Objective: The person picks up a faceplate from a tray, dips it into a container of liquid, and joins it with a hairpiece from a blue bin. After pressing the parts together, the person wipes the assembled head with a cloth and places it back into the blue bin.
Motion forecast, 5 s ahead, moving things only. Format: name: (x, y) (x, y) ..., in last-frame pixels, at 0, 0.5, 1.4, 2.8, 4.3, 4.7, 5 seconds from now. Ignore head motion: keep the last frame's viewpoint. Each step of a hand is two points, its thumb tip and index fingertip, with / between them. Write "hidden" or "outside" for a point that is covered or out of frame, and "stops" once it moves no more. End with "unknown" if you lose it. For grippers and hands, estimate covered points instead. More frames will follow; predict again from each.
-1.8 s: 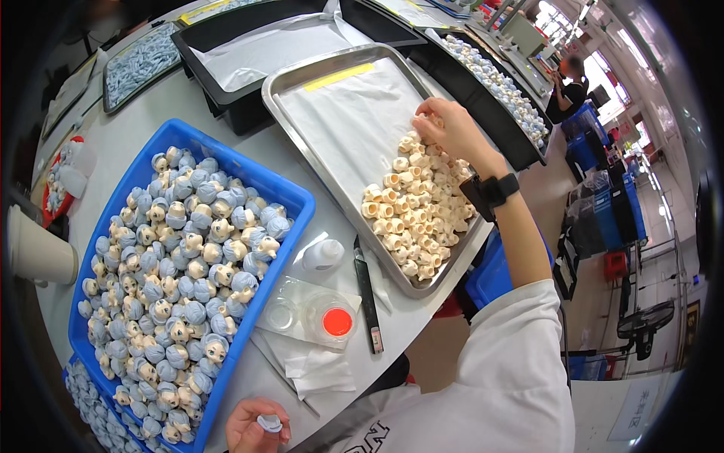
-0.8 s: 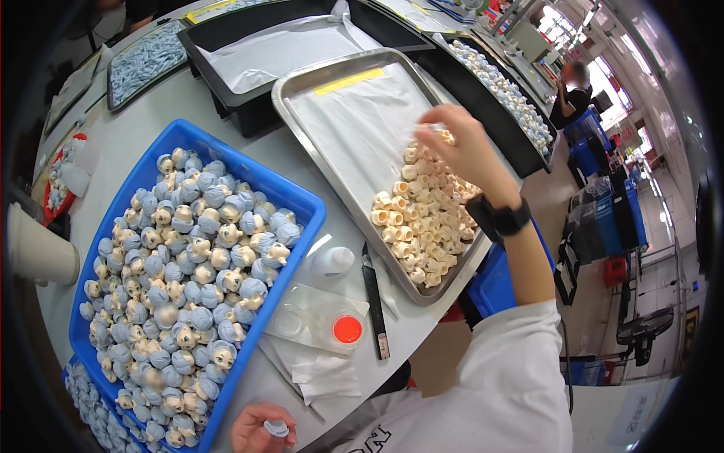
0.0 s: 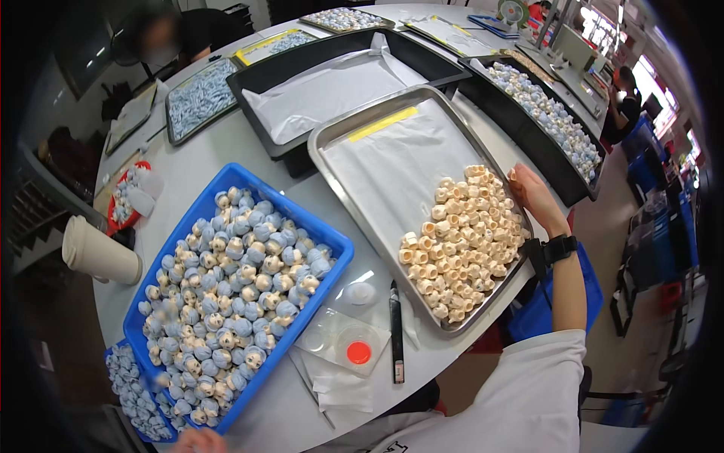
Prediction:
paper-lined metal tray: (421, 204) (418, 201) (414, 191) (422, 207) stops
cream doll faceplate: hidden hidden (499, 160) (580, 199) (382, 369) (374, 355) (382, 360)
light blue doll hairpiece: hidden hidden hidden hidden (308, 443) (305, 437) (299, 429)
left hand: (178, 443)/outside (279, 175)/(275, 139) (280, 182)/(282, 164) outside (310, 450)/(319, 421) (304, 448)/(310, 424) (307, 442)/(302, 412)
right hand: (520, 165)/(512, 176) (502, 159)/(494, 171) (508, 149)/(494, 158) (590, 194)/(575, 183) (393, 378)/(377, 356) (393, 368)/(361, 349) (395, 369)/(376, 356)

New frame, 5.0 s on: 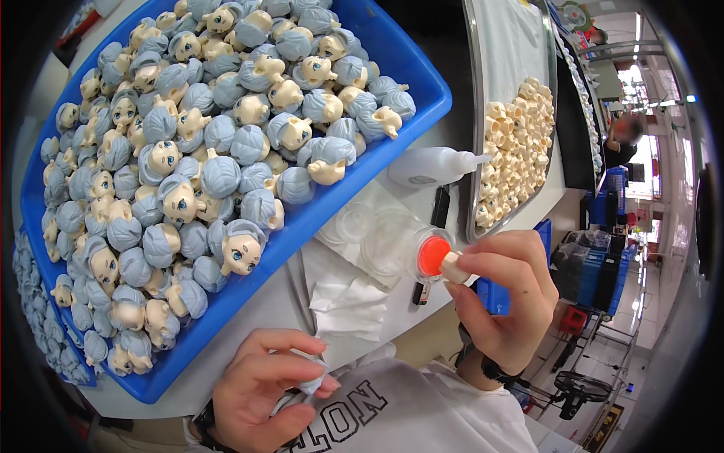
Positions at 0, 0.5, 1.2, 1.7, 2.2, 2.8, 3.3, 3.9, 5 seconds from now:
cream doll faceplate: (455, 267) (342, 392) (309, 393) (323, 390) (323, 399) (315, 393) (328, 395) (289, 433) hidden
light blue doll hairpiece: (310, 379) (315, 372) (297, 391) (311, 389) (309, 388) (313, 405) (330, 406) (267, 428) hidden
left hand: (326, 401)/(314, 347) (313, 399)/(308, 351) (273, 379)/(293, 360) (304, 382)/(303, 371) (302, 412)/(298, 371) (297, 409)/(303, 343) (313, 395)/(306, 314) (294, 452)/(249, 391) (166, 370)/(100, 353)
right hand: (456, 283)/(465, 260) (349, 393)/(344, 384) (316, 391)/(315, 397) (325, 394)/(329, 394) (332, 399)/(327, 408) (305, 418)/(303, 375) (306, 413)/(314, 372) outside/(408, 383) (356, 436)/(348, 398)

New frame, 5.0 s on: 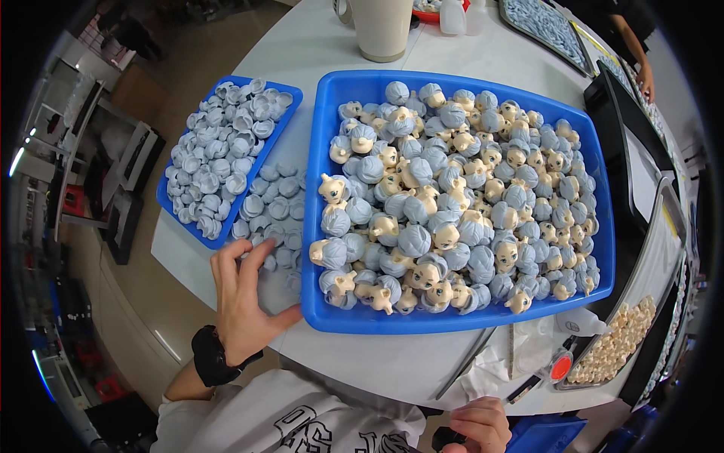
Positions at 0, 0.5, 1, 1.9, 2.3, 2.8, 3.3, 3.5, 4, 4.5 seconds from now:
bunch of light blue hairpieces: (278, 260) (278, 260) (276, 289) (443, 390) (517, 416) (538, 399) (538, 376) (537, 385) (550, 385) (520, 385)
left hand: (297, 305)/(265, 240) (301, 296)/(270, 253) (293, 298)/(271, 268) (228, 262)/(222, 239) (420, 431)/(423, 389) (455, 414)/(445, 394) (468, 413)/(472, 401) (439, 424)/(460, 391) (460, 384)/(448, 372) (435, 337)/(443, 361)
right hand: (444, 449)/(461, 420) (442, 444)/(460, 417) (463, 448)/(467, 426) (458, 441)/(469, 427) (443, 437)/(463, 422) (473, 427)/(492, 416) (462, 415)/(485, 408) (466, 410)/(480, 409) (544, 434)/(540, 432) (611, 378)/(620, 368)

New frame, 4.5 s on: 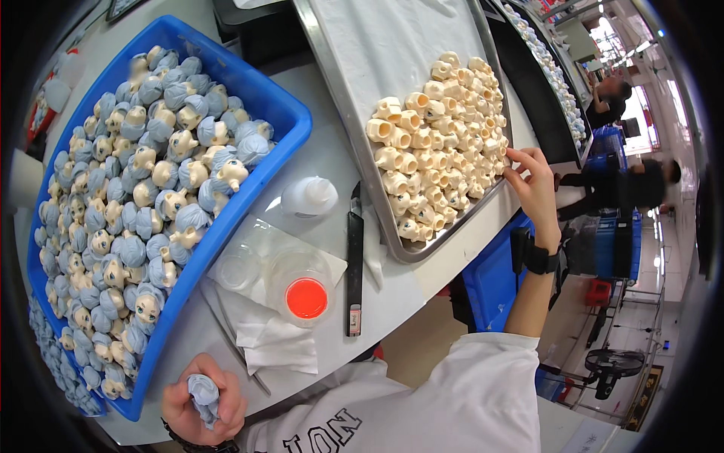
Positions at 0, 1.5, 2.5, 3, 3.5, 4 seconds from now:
bunch of light blue hairpieces: (205, 401) (211, 422) (215, 420) (214, 412) (220, 420) (206, 402)
cream doll faceplate: (501, 162) (353, 316) (328, 302) (278, 433) (253, 416) (245, 410)
light blue doll hairpiece: hidden (247, 428) (251, 423) (253, 411) (256, 415) (239, 415)
left hand: (173, 372)/(211, 379) (251, 451)/(244, 408) (257, 444)/(238, 403) (258, 429)/(240, 390) (265, 432)/(251, 396) (222, 403)/(241, 407)
right hand: (509, 168)/(509, 150) (368, 330)/(347, 301) (358, 311)/(314, 293) (284, 423)/(281, 429) (262, 420)/(244, 406) (226, 422)/(225, 381)

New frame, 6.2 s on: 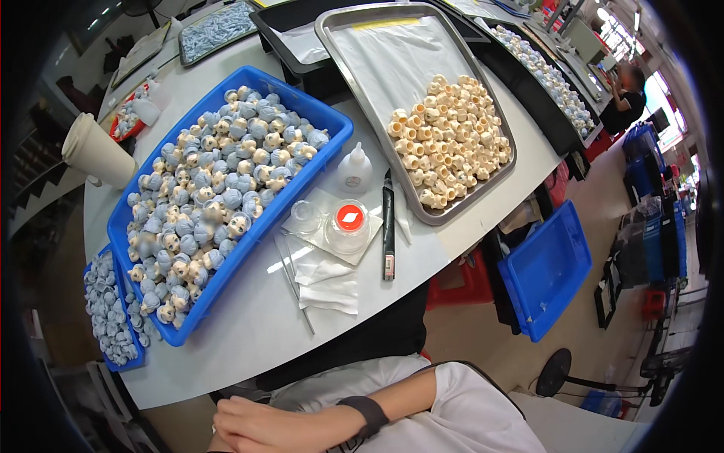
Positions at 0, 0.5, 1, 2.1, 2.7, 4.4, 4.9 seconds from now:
bunch of light blue hairpieces: hidden hidden hidden hidden hidden (258, 315) (275, 331)
cream doll faceplate: hidden hidden hidden hidden (374, 278) (308, 317) (308, 321)
light blue doll hairpiece: hidden hidden hidden (303, 328) (291, 324) (294, 308) (315, 322)
right hand: (235, 439)/(237, 433) (232, 436)/(233, 431) (350, 386)/(343, 379) (336, 348)/(307, 319) (373, 291)/(370, 263) (305, 340)/(313, 299) (296, 358)/(298, 296)

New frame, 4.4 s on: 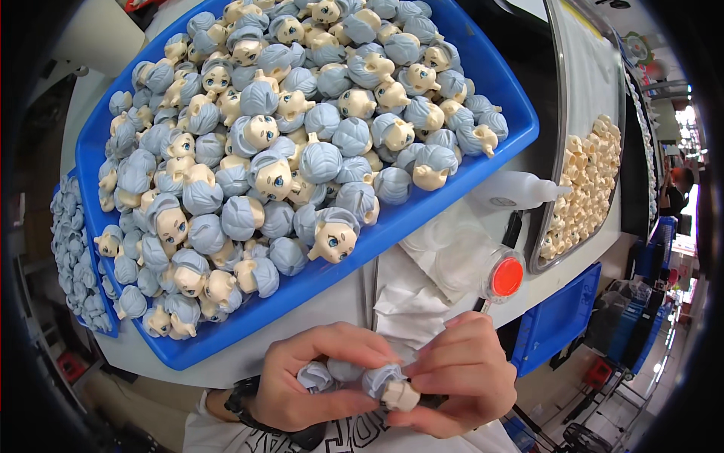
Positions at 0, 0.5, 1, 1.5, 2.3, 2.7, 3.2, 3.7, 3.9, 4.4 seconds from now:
bunch of light blue hairpieces: (319, 376) (333, 386) (292, 399) (231, 412) (359, 389) (339, 417) (336, 401) (332, 384) (327, 387) (330, 380)
cream doll faceplate: (399, 395) (390, 388) (389, 428) hidden hidden hidden hidden hidden hidden hidden
light blue doll hairpiece: (382, 379) (400, 393) (401, 433) hidden hidden hidden hidden hidden hidden hidden
cream doll faceplate: hidden hidden hidden hidden (547, 254) (555, 264) (387, 426) (528, 389) (559, 333) (520, 288)
left hand: (369, 404)/(378, 359) (384, 413)/(363, 328) (371, 414)/(399, 390) (154, 368)/(247, 347) (371, 396)/(401, 365) (341, 392)/(367, 377) (348, 432)/(364, 395) (355, 381)/(392, 332) (362, 397)/(395, 362) (361, 387)/(388, 369)
right hand: (382, 413)/(422, 383) (363, 428)/(386, 357) (376, 447)/(395, 401) (545, 323)/(565, 305) (547, 261)/(559, 254) (554, 275)/(565, 271) (394, 434)/(380, 401) (529, 423)/(540, 373) (540, 352)/(586, 306) (513, 311)/(529, 273)

